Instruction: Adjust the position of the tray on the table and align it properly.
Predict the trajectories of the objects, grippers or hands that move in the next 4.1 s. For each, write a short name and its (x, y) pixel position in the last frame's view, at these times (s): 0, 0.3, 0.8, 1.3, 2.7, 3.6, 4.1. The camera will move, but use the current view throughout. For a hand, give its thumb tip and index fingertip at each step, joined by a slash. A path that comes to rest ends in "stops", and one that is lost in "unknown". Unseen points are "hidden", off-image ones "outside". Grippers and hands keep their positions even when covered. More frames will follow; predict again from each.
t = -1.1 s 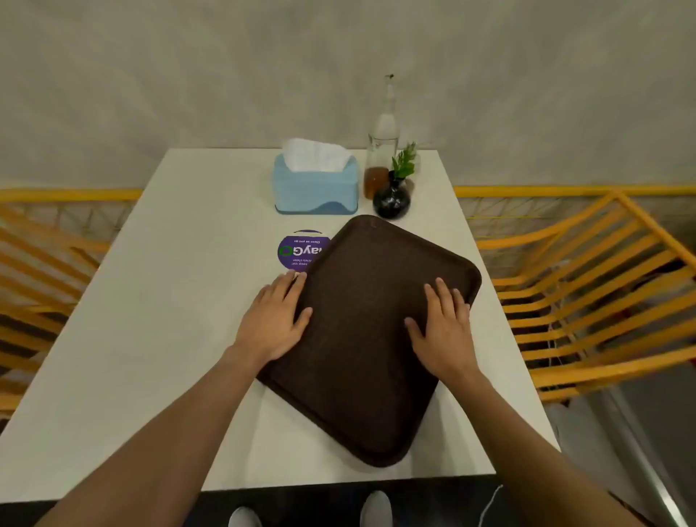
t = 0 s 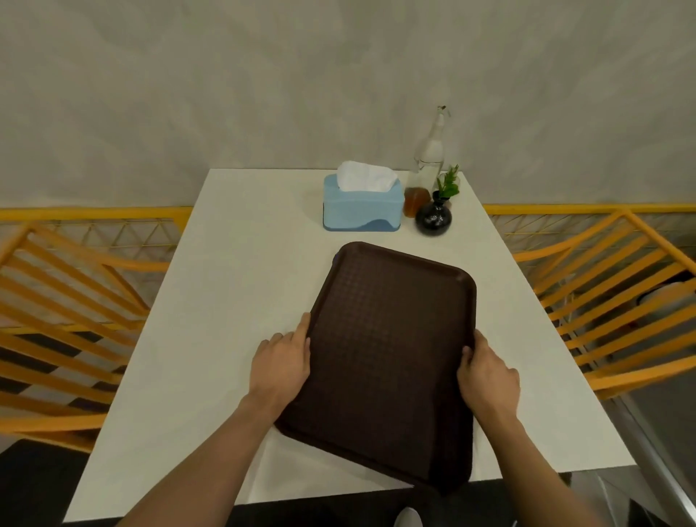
dark brown plastic tray: (386, 353) (348, 355) (305, 360) (286, 345) (253, 335) (258, 339) (246, 324)
left hand: (305, 337)/(302, 311) (258, 360)/(252, 329) (228, 371)/(211, 335) (219, 354)/(189, 324) (157, 362)/(146, 331) (162, 357)/(146, 327) (223, 280)/(219, 254)
right hand: (470, 347)/(477, 330) (423, 339)/(430, 320) (360, 349)/(382, 318) (331, 342)/(360, 308) (297, 344)/(323, 311) (300, 344)/(331, 312) (327, 299)/(353, 277)

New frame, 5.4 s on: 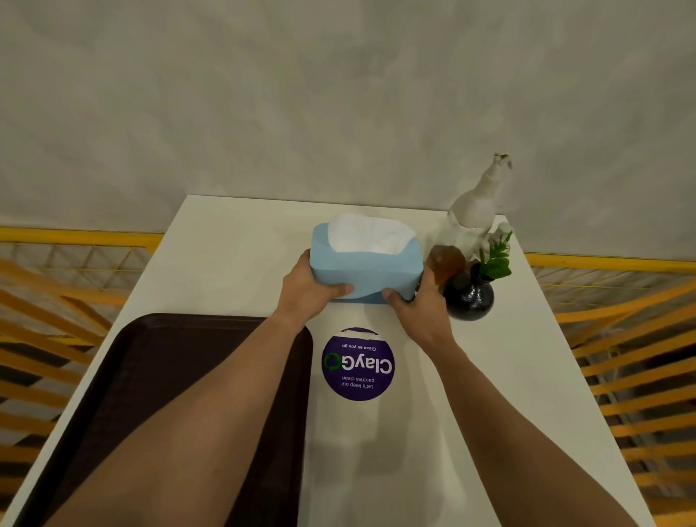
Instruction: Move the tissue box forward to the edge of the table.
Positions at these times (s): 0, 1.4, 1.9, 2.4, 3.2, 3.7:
light blue tissue box: (367, 262) (169, 217) (211, 203) (213, 197) stops
left hand: (352, 288)/(325, 254) (144, 239)/(116, 202) (190, 222)/(176, 195) (195, 215)/(177, 186) stops
right hand: (384, 289)/(413, 261) (188, 242)/(232, 215) (225, 222)/(259, 203) (227, 218)/(260, 199) (232, 220)/(264, 199) (235, 220)/(263, 198)

